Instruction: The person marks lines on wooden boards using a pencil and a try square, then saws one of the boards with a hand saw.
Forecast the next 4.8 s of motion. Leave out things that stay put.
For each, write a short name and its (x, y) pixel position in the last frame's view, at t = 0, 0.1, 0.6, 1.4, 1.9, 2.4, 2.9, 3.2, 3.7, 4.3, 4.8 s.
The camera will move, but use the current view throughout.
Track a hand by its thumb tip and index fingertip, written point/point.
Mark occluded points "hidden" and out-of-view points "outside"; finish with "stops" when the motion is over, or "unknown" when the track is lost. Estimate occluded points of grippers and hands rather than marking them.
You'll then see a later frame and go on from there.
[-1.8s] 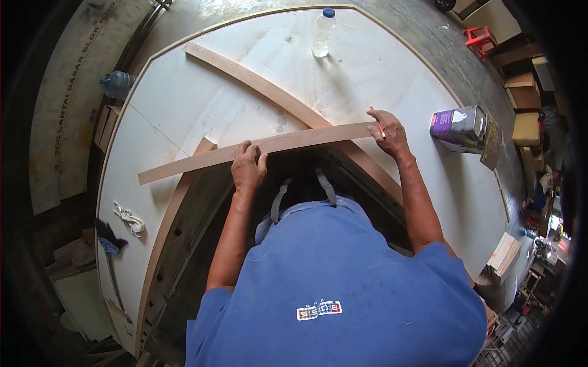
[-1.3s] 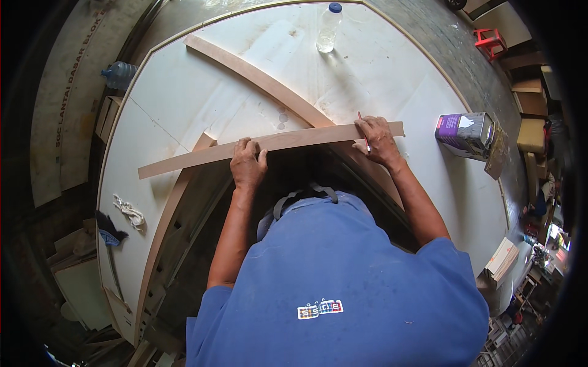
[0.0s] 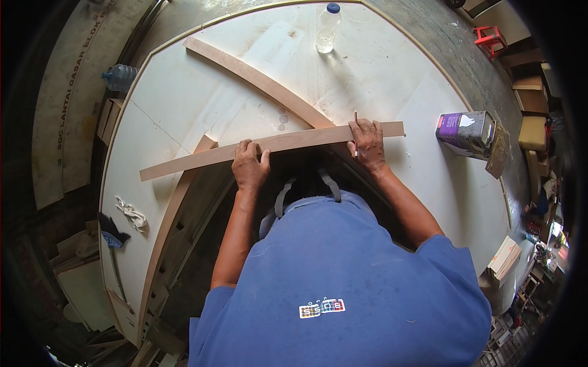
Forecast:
short wooden board: (273, 143) (273, 143) (274, 143) (280, 145) (280, 145) (281, 145) (282, 145) (282, 144) (283, 143) (293, 139) (281, 140)
red pencil: (356, 134) (355, 134) (356, 134) (336, 113) (331, 116) (327, 116) (332, 114) (335, 114) (372, 105) (359, 166) (355, 155)
left hand: (267, 152)/(257, 149) (267, 152)/(257, 149) (271, 154)/(257, 144) (290, 173)/(273, 143) (290, 173)/(273, 143) unknown
right hand: (351, 143)/(352, 122) (351, 143)/(352, 122) (350, 145)/(352, 122) (327, 115)/(331, 119) (324, 119)/(327, 123) (322, 121)/(324, 123) (327, 119)/(330, 121) (332, 119)/(336, 121) (361, 108)/(363, 114) (360, 157)/(357, 156) (355, 145)/(354, 145)

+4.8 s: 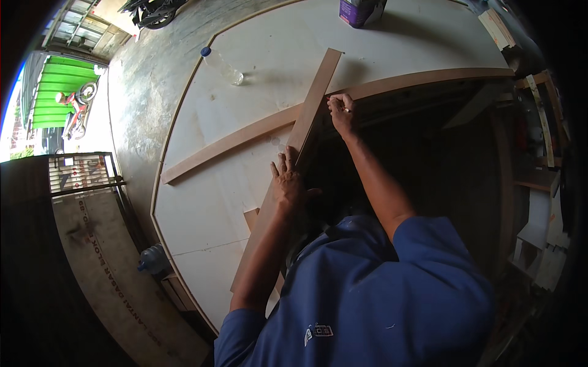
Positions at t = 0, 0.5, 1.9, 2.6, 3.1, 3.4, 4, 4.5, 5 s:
short wooden board: (290, 155) (289, 156) (289, 156) (286, 167) (276, 191) (274, 198) stops
red pencil: (340, 104) (339, 102) (341, 100) (341, 126) (268, 153) (237, 211) (248, 218) stops
left hand: (319, 192)/(303, 158) (319, 194)/(298, 152) (321, 192)/(299, 161) (324, 189)/(298, 161) (309, 188)/(269, 185) (299, 198)/(266, 213) (307, 198)/(269, 215) stops
right hand: (331, 99)/(330, 100) (331, 96)/(332, 99) (332, 93)/(333, 97) (333, 118)/(332, 123) (260, 156)/(262, 159) (233, 217)/(239, 217) (245, 226)/(251, 225) stops

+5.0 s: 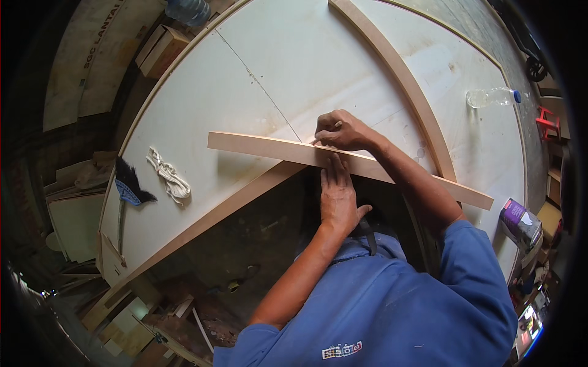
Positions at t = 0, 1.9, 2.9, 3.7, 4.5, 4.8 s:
short wooden board: (358, 165) (374, 167) (357, 155) stops
red pencil: (327, 133) (402, 146) (299, 180) (308, 180) (297, 178) (334, 185)
left hand: (369, 206)/(341, 161) (358, 200)/(338, 155) (317, 145)/(319, 128) (314, 147)/(322, 123) stops
right hand: (319, 136)/(322, 138) (391, 143)/(389, 146) (291, 172)/(298, 167) (304, 171)/(307, 169) (292, 170)/(294, 167) (331, 176)/(334, 174)

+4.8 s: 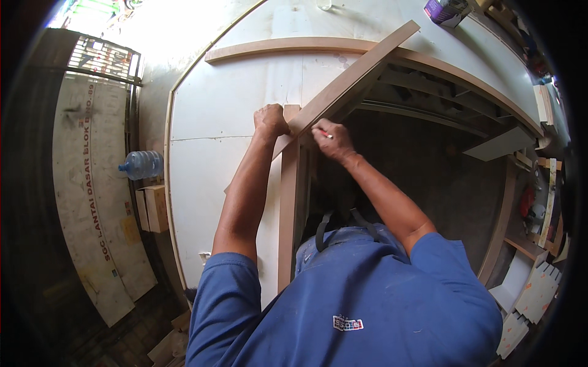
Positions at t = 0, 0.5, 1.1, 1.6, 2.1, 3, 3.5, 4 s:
short wooden board: (318, 105) (325, 95) (286, 93) (145, 180) (188, 186) (265, 139) stops
red pencil: (324, 133) (424, 169) (438, 200) (419, 199) (366, 180) (379, 184) (380, 166) (380, 162)
left hand: (290, 135)/(278, 120) (323, 118)/(301, 101) (288, 113)/(272, 109) (186, 239)/(177, 236) (196, 174)/(179, 180) (247, 120)/(241, 131) (243, 120)/(239, 135) (243, 121)/(239, 137)
right hand: (315, 129)/(316, 128) (420, 168)/(421, 170) (434, 198)/(434, 199) (416, 193)/(415, 200) (369, 186)/(368, 166) (359, 197)/(365, 185) (365, 182)/(366, 170) (366, 179)/(366, 165)

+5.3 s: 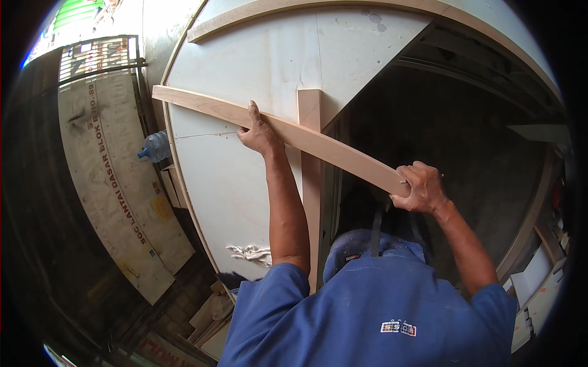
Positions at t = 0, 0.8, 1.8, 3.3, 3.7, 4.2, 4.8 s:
red pencil: (422, 179) (419, 186) (419, 181) (420, 179) (394, 152) (326, 111) (315, 114)
left hand: (251, 102)/(250, 118) (251, 100)/(250, 116) (251, 102)/(249, 117) (277, 130)/(284, 137) stops
right hand: (398, 194)/(405, 180) (394, 200)/(401, 185) (396, 196)/(402, 182) (390, 200)/(400, 178) (402, 125)/(394, 137) (324, 105)/(321, 113) (311, 109)/(312, 117)

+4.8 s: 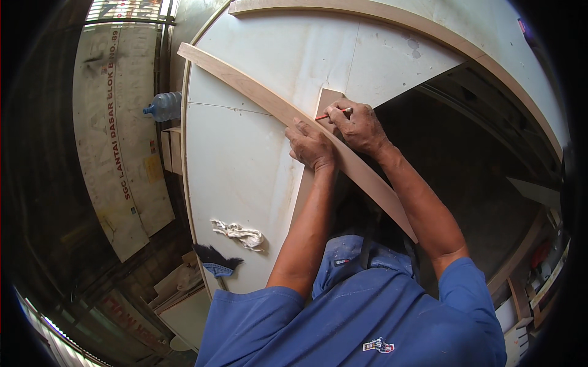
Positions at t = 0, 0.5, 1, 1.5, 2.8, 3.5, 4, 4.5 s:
red pencil: (334, 115) (332, 116) (330, 115) (351, 117) (334, 106) (337, 115) (347, 125) (413, 174)
right hand: (332, 110)/(330, 117) (328, 114)/(335, 119) (328, 118)/(332, 120) (346, 114)/(351, 118) (325, 112)/(329, 113) (329, 121)/(331, 120) (348, 131)/(350, 133) (370, 177)/(377, 176)

